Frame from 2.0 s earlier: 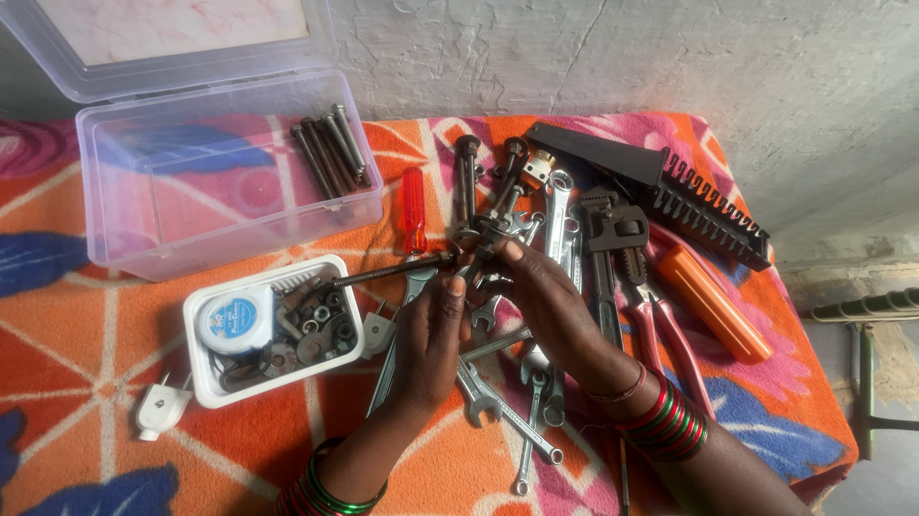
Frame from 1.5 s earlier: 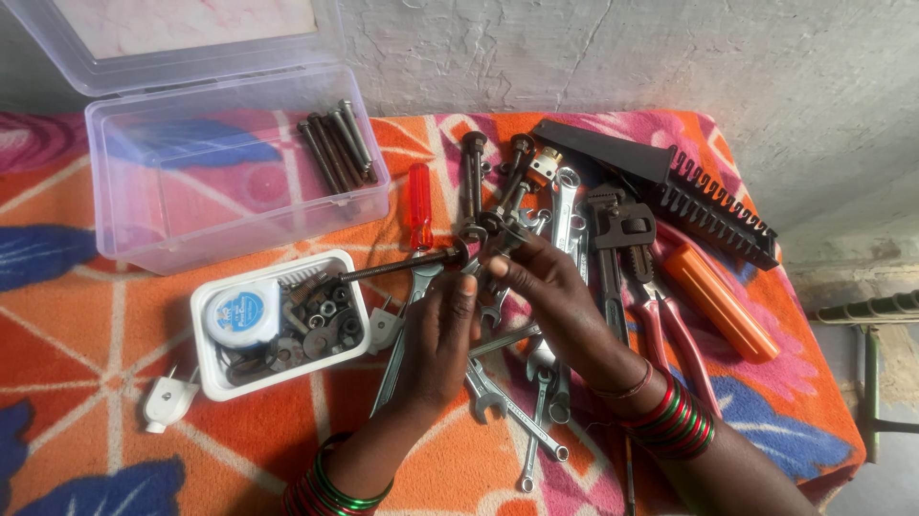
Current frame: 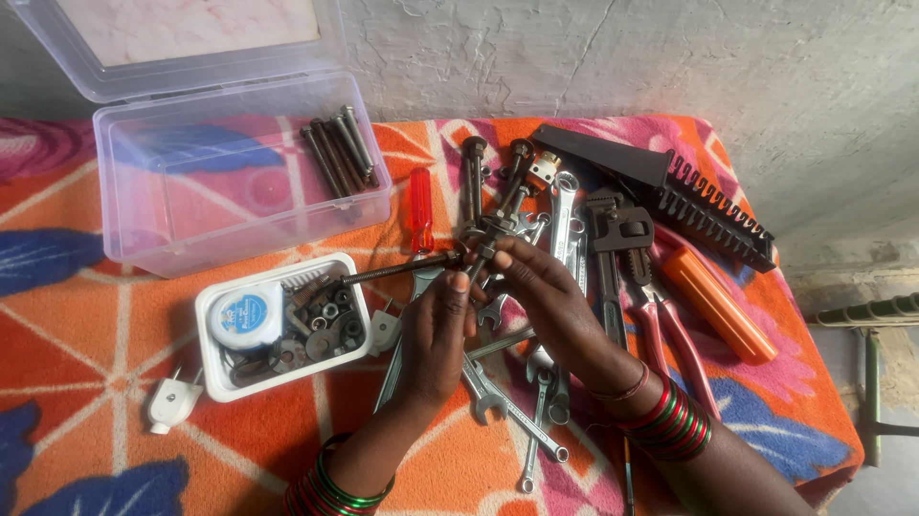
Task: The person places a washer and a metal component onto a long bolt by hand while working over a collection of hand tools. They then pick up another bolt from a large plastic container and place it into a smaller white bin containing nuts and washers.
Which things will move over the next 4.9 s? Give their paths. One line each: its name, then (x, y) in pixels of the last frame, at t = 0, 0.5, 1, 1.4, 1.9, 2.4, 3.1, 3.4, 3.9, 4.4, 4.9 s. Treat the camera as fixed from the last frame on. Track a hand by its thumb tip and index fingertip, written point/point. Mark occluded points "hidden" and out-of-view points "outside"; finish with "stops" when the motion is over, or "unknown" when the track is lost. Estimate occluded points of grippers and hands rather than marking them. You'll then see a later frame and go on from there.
right hand: (503, 263)/(476, 254) (504, 262)/(477, 252) (505, 259)/(472, 255) (505, 258)/(472, 250) (502, 260)/(471, 257) (497, 260)/(469, 250) (493, 272)/(481, 266) (504, 266)/(476, 250) (498, 274)/(480, 243) (488, 279)/(483, 265) (493, 266)/(484, 256)

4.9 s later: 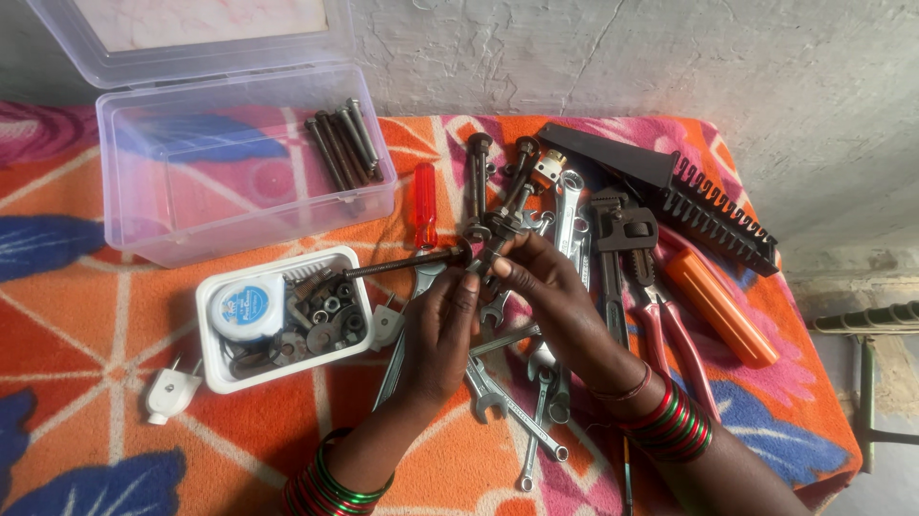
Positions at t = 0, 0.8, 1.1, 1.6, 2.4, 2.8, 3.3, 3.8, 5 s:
long bolt with washer and nut: (488, 261) (494, 260) (486, 260) (477, 258) stops
left hand: (468, 276)/(485, 301) (478, 284)/(491, 293) (475, 277)/(488, 290) (464, 274)/(484, 282) stops
right hand: (499, 263)/(490, 253) (522, 249)/(489, 249) (520, 250)/(478, 248) (525, 251)/(485, 244) (526, 246)/(481, 249) (531, 244)/(485, 249) (526, 248)/(479, 256) (519, 247)/(479, 273) (527, 253)/(479, 257)

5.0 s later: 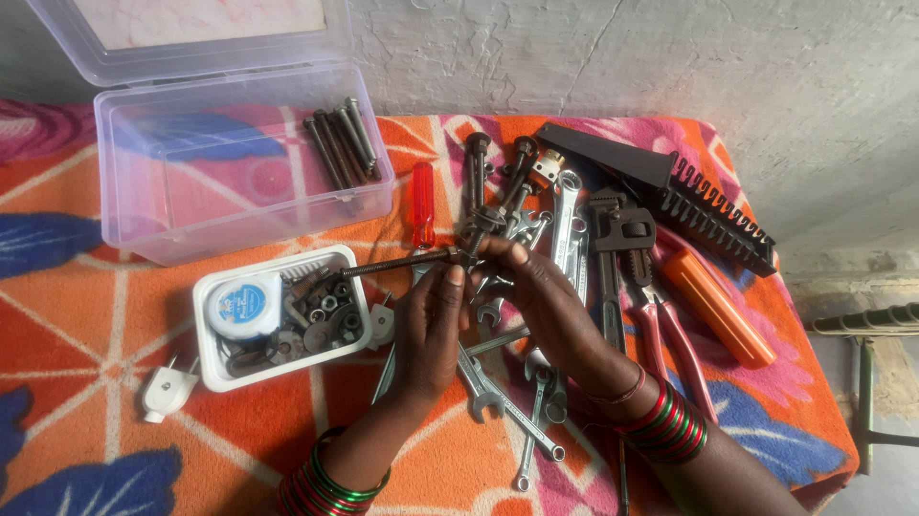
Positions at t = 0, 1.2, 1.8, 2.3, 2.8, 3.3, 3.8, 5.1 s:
long bolt with washer and nut: (471, 252) (468, 251) (477, 259) (474, 257) (477, 258) (482, 261) stops
left hand: (455, 273)/(478, 286) (452, 272)/(473, 292) (459, 276)/(484, 272) (456, 277)/(480, 265) (456, 279)/(483, 271) (455, 275)/(481, 291) (459, 277)/(480, 300) (476, 283)/(467, 266)
right hand: (524, 253)/(476, 257) (525, 248)/(480, 262) (519, 250)/(469, 281) (521, 252)/(467, 267) (521, 250)/(473, 273) (521, 244)/(484, 265) (501, 258)/(480, 239) (503, 259)/(485, 249)

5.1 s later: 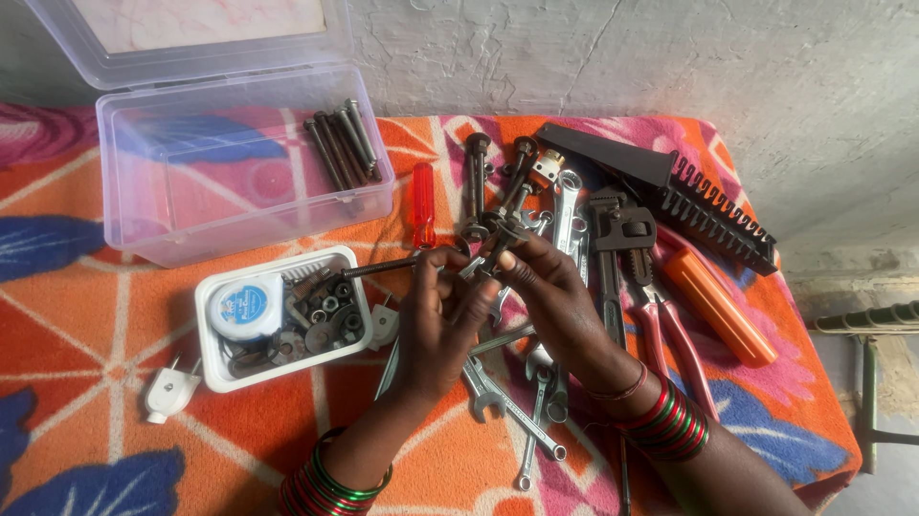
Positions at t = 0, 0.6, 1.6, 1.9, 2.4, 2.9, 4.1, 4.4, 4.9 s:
left hand: (478, 282)/(469, 266) (485, 284)/(471, 266) (478, 277)/(483, 282) (477, 279)/(472, 270) (482, 285)/(473, 274) (483, 286)/(470, 270) (460, 270)/(478, 274) (470, 274)/(482, 282) (473, 275)/(487, 288)

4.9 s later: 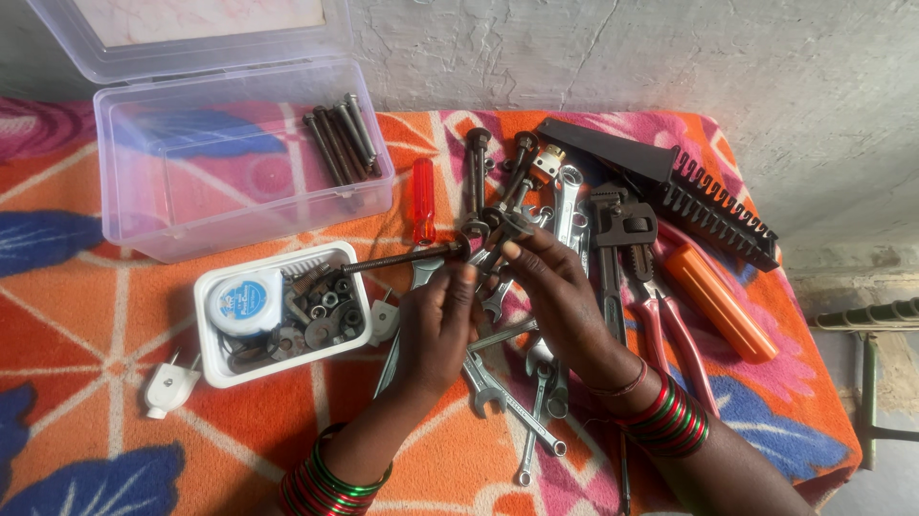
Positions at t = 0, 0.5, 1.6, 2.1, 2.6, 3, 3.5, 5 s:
left hand: (473, 271)/(487, 284) (465, 268)/(484, 288) (471, 269)/(474, 272) (470, 271)/(471, 268) (474, 272)/(467, 262) (466, 267)/(477, 268) stops

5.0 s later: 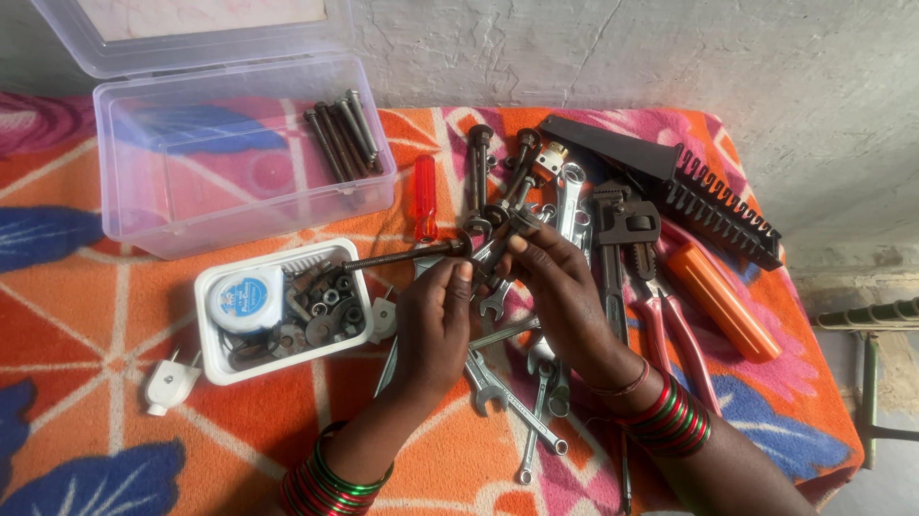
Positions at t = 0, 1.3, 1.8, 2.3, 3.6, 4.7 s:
left hand: (474, 267)/(483, 268) (458, 261)/(460, 255) (462, 262)/(471, 256) (470, 263)/(472, 254) stops

